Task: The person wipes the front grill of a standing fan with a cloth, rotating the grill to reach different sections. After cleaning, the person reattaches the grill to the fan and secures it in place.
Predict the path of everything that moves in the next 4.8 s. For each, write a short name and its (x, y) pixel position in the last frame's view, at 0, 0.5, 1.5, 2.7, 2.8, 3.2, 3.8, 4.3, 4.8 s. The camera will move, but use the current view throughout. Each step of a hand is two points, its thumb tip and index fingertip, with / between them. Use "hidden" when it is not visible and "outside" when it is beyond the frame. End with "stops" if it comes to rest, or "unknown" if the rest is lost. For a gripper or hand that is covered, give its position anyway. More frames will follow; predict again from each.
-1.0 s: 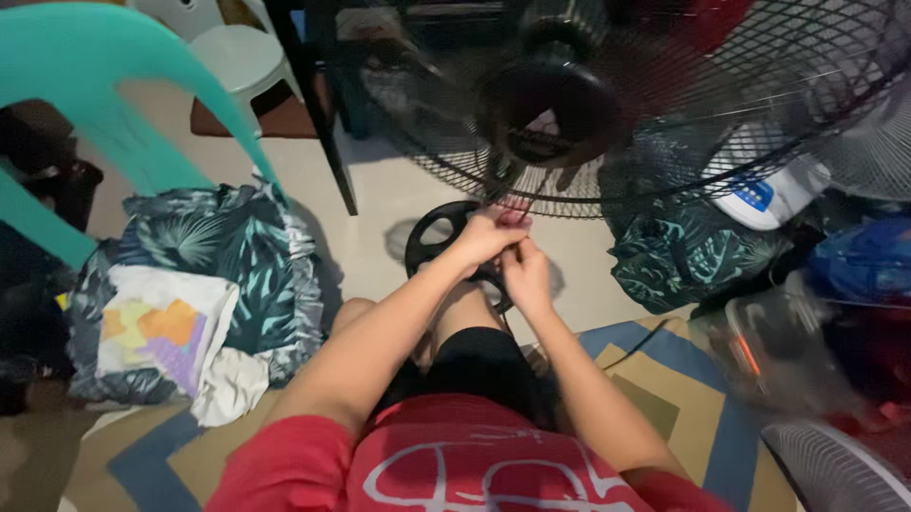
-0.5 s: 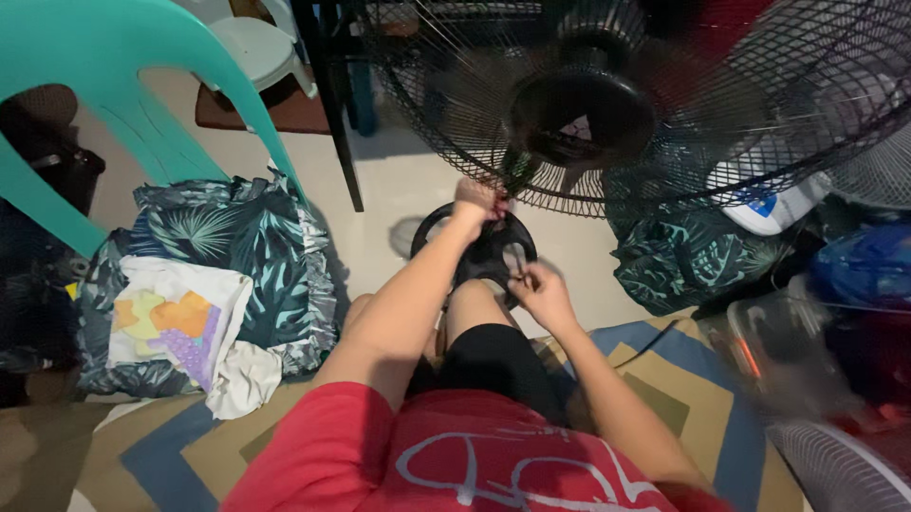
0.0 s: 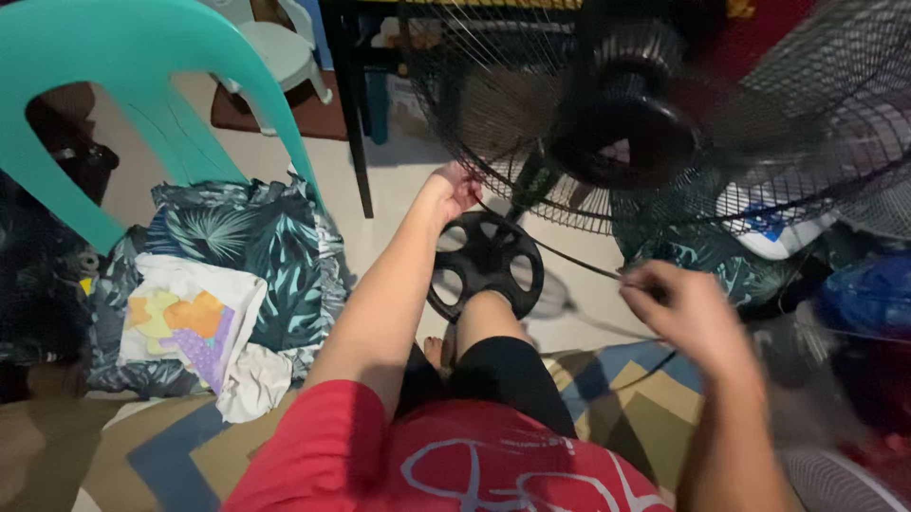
thin black grill retaining ring: (548, 252) (646, 227) outside (618, 19) (615, 24) (614, 41) (632, 40) (639, 63) (642, 56)
black standing fan with wire grill: (623, 128) (623, 128) (623, 128) (578, 87) (578, 82) (565, 98) (592, 97) (617, 112) (609, 110)
left hand: (471, 160)/(477, 164) (445, 154)/(455, 153) outside outside (370, 6)/outside (401, 109)/(369, 45) (423, 116)/(377, 66) (448, 135)/(391, 89) (438, 127)/(385, 75)
right hand: (633, 296)/(633, 285) (827, 175)/(842, 149) outside (769, 130)/(773, 122) (708, 149)/(712, 142) (577, 172)/(582, 166) (522, 172)/(529, 167) (515, 159)/(523, 154) (522, 165)/(531, 159)

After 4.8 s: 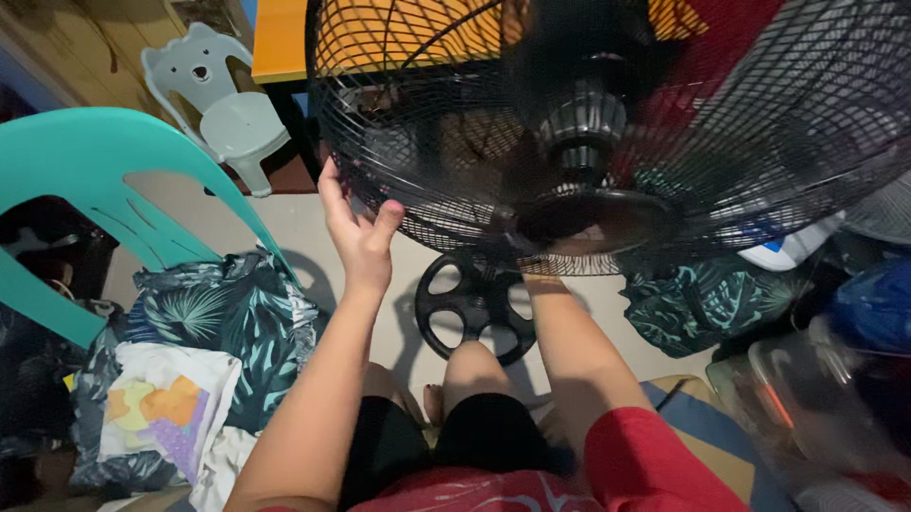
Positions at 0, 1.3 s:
thin black grill retaining ring: (612, 92) (590, 121)
black standing fan with wire grill: (587, 149) (613, 144)
left hand: (399, 203)/(340, 151) (447, 215)/(386, 197)
right hand: (507, 204)/(515, 197) (603, 266)/(572, 253)

